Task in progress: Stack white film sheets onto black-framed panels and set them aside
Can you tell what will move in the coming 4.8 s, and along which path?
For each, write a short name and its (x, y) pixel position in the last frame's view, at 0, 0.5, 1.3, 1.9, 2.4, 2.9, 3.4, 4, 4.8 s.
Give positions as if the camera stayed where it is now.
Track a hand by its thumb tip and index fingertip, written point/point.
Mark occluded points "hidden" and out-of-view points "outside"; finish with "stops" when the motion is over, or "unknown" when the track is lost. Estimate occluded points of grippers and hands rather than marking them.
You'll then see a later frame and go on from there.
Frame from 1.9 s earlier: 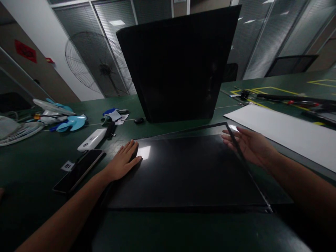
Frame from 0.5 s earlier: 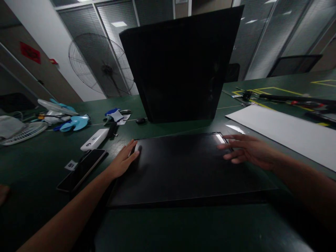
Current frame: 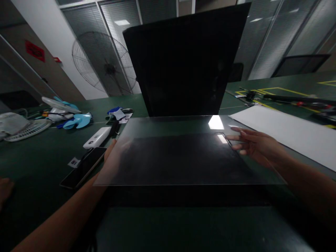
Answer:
clear rigid plate: (184, 147) (186, 159) (188, 160) (187, 163) (186, 166) (186, 167) (184, 169) (184, 169) hidden
frosted translucent film: (293, 134) (293, 134) (293, 134) (293, 134) (293, 134) (293, 134) (293, 134) (304, 135) (211, 155)

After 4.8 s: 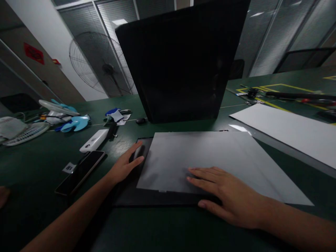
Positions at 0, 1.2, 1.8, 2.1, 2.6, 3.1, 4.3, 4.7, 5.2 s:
frosted translucent film: (210, 162) (188, 168) (188, 168) (188, 168) (188, 168) (188, 168) hidden hidden hidden
opaque white sheet: (292, 132) (292, 132) (292, 132) (309, 133) (313, 134) (263, 160) (190, 167) stops
frosted translucent film: hidden hidden hidden hidden hidden (306, 134) (306, 134) (306, 134) (312, 139)
left hand: (143, 157)/(141, 143) (141, 160)/(140, 150) stops
right hand: (201, 202)/(187, 180) (213, 164)/(206, 155) (259, 130)/(268, 123) (267, 132)/(272, 133) (267, 134)/(273, 138) (218, 172)/(219, 170) (214, 166)/(207, 156) (252, 133)/(256, 123) (270, 133)/(272, 134)

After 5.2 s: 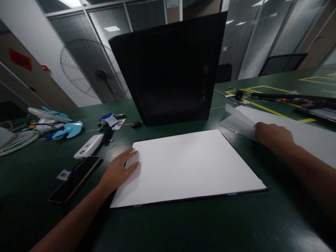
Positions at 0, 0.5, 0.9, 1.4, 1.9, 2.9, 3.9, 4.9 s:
frosted translucent film: (284, 133) (236, 150) (192, 163) (183, 165) (180, 167) (180, 167) (180, 167) hidden
glossy transparent film: (278, 137) (278, 137) (278, 137) (278, 137) (278, 137) (281, 142) (216, 166) (183, 166)
right hand: (254, 130)/(256, 131) (216, 159)/(216, 157) (198, 198)/(183, 178) (202, 163)/(202, 147) (208, 153)/(206, 142) (238, 128)/(240, 127) (206, 159)/(209, 156) (205, 158)/(202, 152)

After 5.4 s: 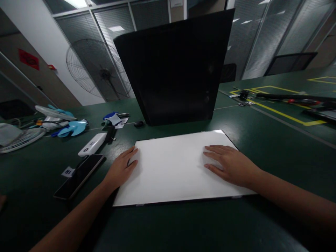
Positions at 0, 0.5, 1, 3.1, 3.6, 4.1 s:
black-framed panel: (185, 167) (185, 167) (185, 167) hidden hidden (214, 180)
glossy transparent film: (185, 167) (185, 166) (187, 165) hidden hidden (326, 138)
left hand: (136, 160)/(138, 150) (137, 161)/(139, 150) (129, 157)/(136, 149) (138, 157)/(138, 146) (138, 157)/(139, 146) (130, 149)/(135, 145)
right hand: (206, 166)/(202, 154) (205, 206)/(189, 183) (212, 216)/(203, 208) unknown

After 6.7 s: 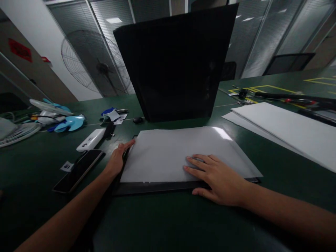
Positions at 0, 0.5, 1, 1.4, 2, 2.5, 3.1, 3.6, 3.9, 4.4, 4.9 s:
opaque white sheet: hidden hidden hidden hidden (292, 127) (292, 127) (292, 127) (292, 127) (296, 129) (294, 127) (286, 107)
frosted translucent film: (291, 128) (291, 128) (294, 129) (298, 131) (248, 143) (200, 154) (182, 161) stops
glossy transparent film: (184, 154) (178, 159) (181, 160) (181, 160) (181, 160) hidden hidden hidden hidden hidden hidden
left hand: (123, 142)/(134, 142) (135, 154)/(137, 143) (135, 154)/(138, 143) (136, 154)/(139, 143) (137, 154)/(139, 144) (138, 152)/(138, 143) (138, 154)/(142, 147) stops
right hand: (193, 193)/(184, 168) (214, 142)/(207, 132) (250, 124)/(261, 124) (264, 127)/(266, 126) unknown

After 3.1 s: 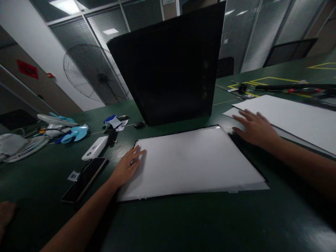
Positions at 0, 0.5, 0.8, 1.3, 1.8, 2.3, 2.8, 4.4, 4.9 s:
opaque white sheet: (293, 120) (293, 120) (301, 121) (300, 119) (287, 100) (267, 70) (201, 154) (179, 161) (179, 161)
right hand: (233, 129)/(234, 117) (257, 123)/(269, 119) (265, 125)/(269, 126) (275, 112)/(277, 114) unknown

